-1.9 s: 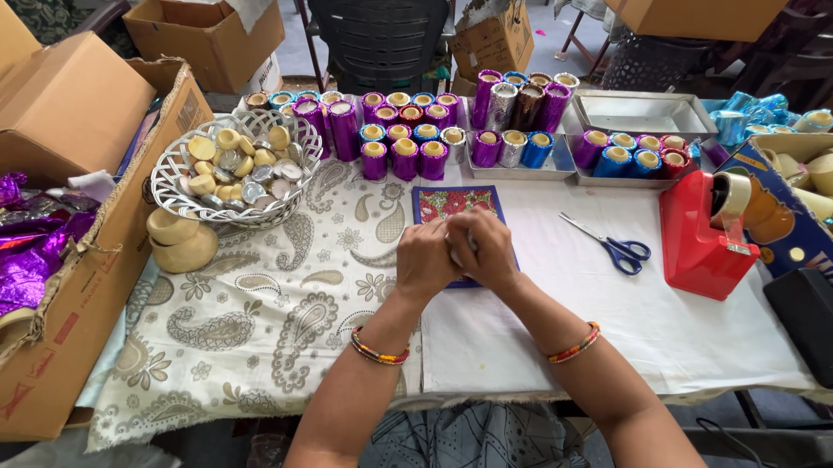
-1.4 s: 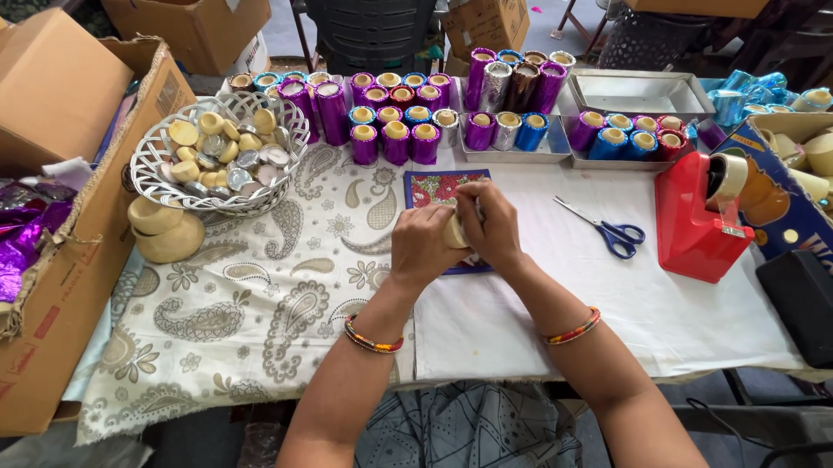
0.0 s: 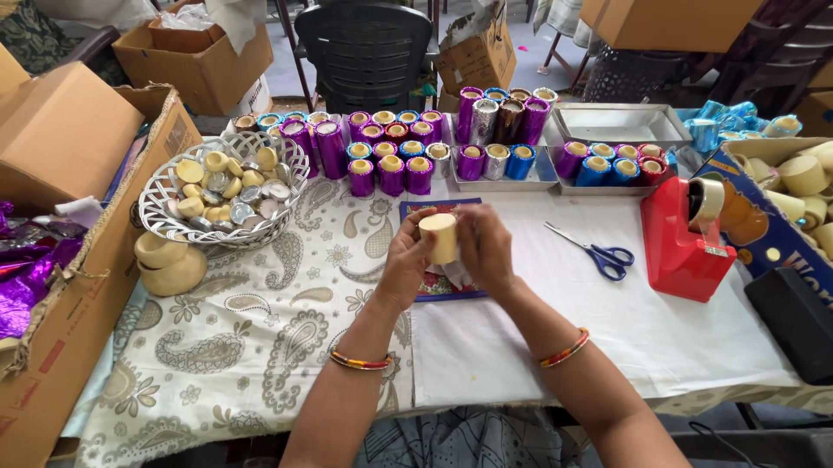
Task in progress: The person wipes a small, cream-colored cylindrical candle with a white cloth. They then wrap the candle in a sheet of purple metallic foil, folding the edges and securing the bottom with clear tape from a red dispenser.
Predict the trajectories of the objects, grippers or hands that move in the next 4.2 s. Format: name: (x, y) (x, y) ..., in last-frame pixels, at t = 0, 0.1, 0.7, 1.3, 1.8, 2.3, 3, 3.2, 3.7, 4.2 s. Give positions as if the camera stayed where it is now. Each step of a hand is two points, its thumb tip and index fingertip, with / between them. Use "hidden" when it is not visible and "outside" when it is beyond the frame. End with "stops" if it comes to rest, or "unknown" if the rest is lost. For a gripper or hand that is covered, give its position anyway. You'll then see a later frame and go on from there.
white cloth: (459, 268) (459, 261) (455, 268) (445, 247) (453, 269) (439, 248) (451, 273) (449, 273) stops
left hand: (432, 230)/(434, 210) (422, 221)/(435, 207) (413, 219)/(438, 220) (421, 222)/(438, 220) (425, 225)/(436, 215) (415, 222)/(435, 217) (441, 243)/(435, 215) (445, 246)/(433, 214) (448, 245)/(403, 192) (420, 223)/(387, 198)
right hand: (463, 218)/(461, 213) (474, 210)/(474, 202) (458, 221)/(457, 210) (435, 247)/(441, 218) (457, 221)/(461, 203) (426, 255)/(427, 239) (437, 241)/(441, 233) (435, 243)/(440, 234) (439, 236)/(445, 229) (437, 245)/(439, 241)

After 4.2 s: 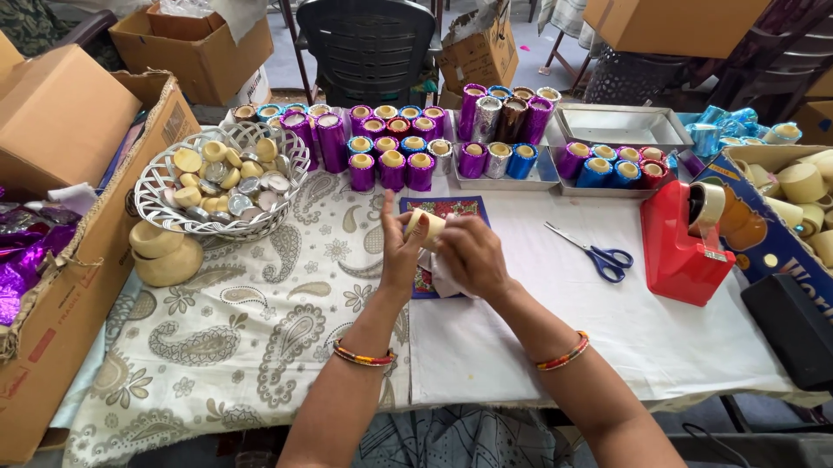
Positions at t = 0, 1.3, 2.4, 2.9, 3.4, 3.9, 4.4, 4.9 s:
cream cylindrical candle: (426, 230) (434, 239) (436, 247) (423, 241) (421, 239) (435, 239) (432, 238) (426, 243)
white cloth: (446, 272) (452, 269) (449, 277) (436, 269) (439, 265) (456, 282) (450, 286) (448, 307)
left hand: (422, 219)/(390, 192) (415, 217)/(430, 222) (433, 225)/(437, 236) (413, 215)/(421, 226) (420, 224)/(423, 225) (444, 231)/(432, 223) (432, 227)/(420, 220) (411, 221)/(412, 226)
right hand: (440, 242)/(442, 237) (454, 221)/(458, 216) (449, 229)/(455, 226) (422, 259)/(424, 245) (444, 252)/(444, 239) (448, 224)/(440, 229) (443, 229)/(440, 224) (428, 257)/(433, 228)

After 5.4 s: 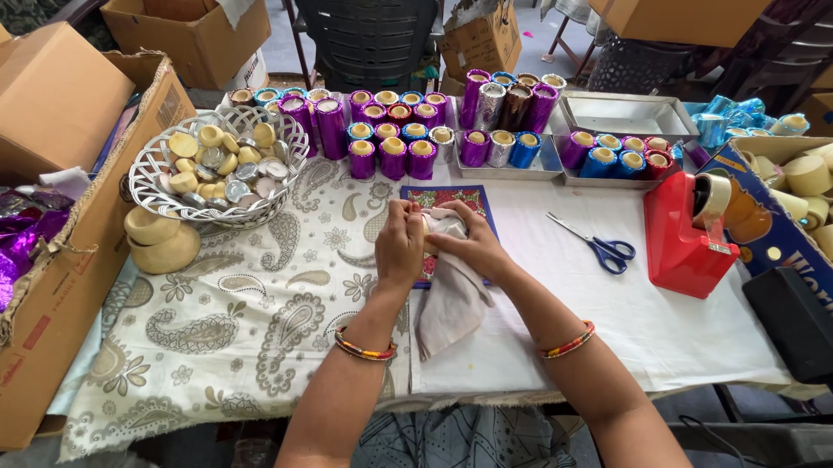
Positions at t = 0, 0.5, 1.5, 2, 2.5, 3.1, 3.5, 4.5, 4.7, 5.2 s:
right hand: (430, 238)/(434, 214) (423, 251)/(429, 228) (428, 259)/(422, 221) (422, 257)/(422, 218) (420, 258)/(424, 218) (425, 257)/(432, 213) (434, 258)/(421, 223) (439, 244)/(434, 223) (430, 259)/(428, 211) (437, 238)/(437, 218)

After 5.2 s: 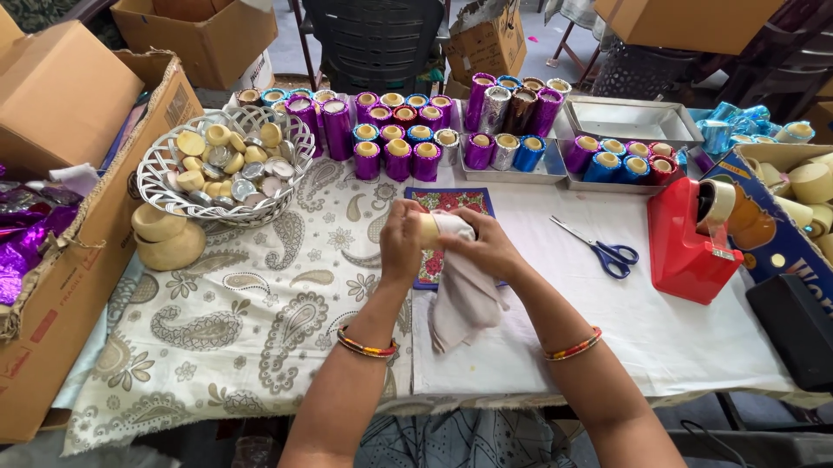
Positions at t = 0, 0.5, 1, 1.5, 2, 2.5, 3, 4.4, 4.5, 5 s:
cream cylindrical candle: (427, 230) (418, 228) (429, 219) (429, 219) (445, 199) (435, 198) (445, 175) (448, 169) (447, 169) (443, 175)
white cloth: (463, 289) (449, 283) (450, 278) (448, 271) (469, 257) (454, 255) (465, 231) (454, 224) stops
left hand: (410, 209)/(419, 213) (402, 201)/(425, 217) (429, 208)/(427, 209) (425, 204)/(424, 207) (460, 209)/(441, 180) (448, 214)/(426, 182) (452, 188)/(445, 156) (457, 176)/(447, 172) (454, 174)/(447, 172) (442, 169)/(445, 180)
right hand: (440, 242)/(441, 222) (433, 252)/(431, 223) (442, 237)/(440, 215) (442, 237)/(439, 217) (465, 206)/(457, 203) (455, 198)/(448, 201) (454, 182)/(455, 167) (466, 175)/(468, 146) (460, 175)/(461, 144) (453, 182)/(455, 151)

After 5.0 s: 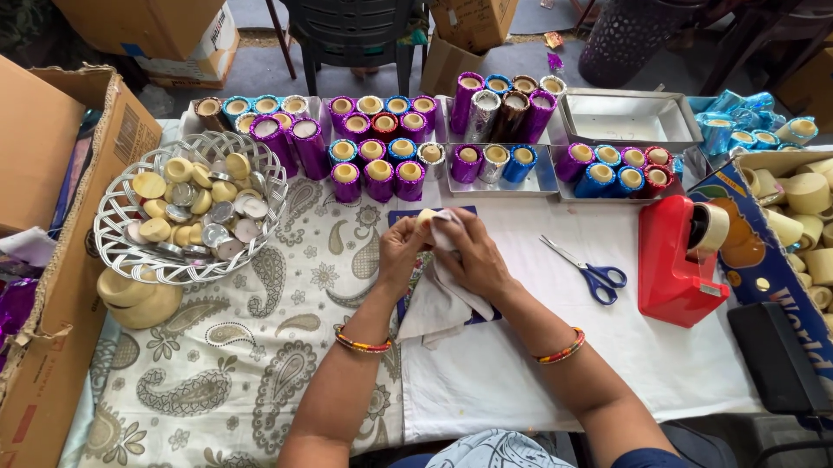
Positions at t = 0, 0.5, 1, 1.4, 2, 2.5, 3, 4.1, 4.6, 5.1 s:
left hand: (425, 223)/(428, 232) (428, 225)/(428, 241) (456, 251)/(441, 217) (444, 239)/(432, 218) (411, 216)/(425, 211) (411, 218)/(424, 210) (423, 224)/(423, 210) (408, 217)/(422, 209) (405, 219)/(423, 212) (400, 215)/(425, 210)
right hand: (436, 250)/(438, 217) (437, 250)/(448, 214) (461, 235)/(455, 201) (459, 227)/(456, 202) (442, 252)/(442, 212) (443, 253)/(447, 209) (446, 256)/(449, 210) (428, 268)/(430, 228) (425, 275)/(427, 242) (414, 298)/(408, 259)

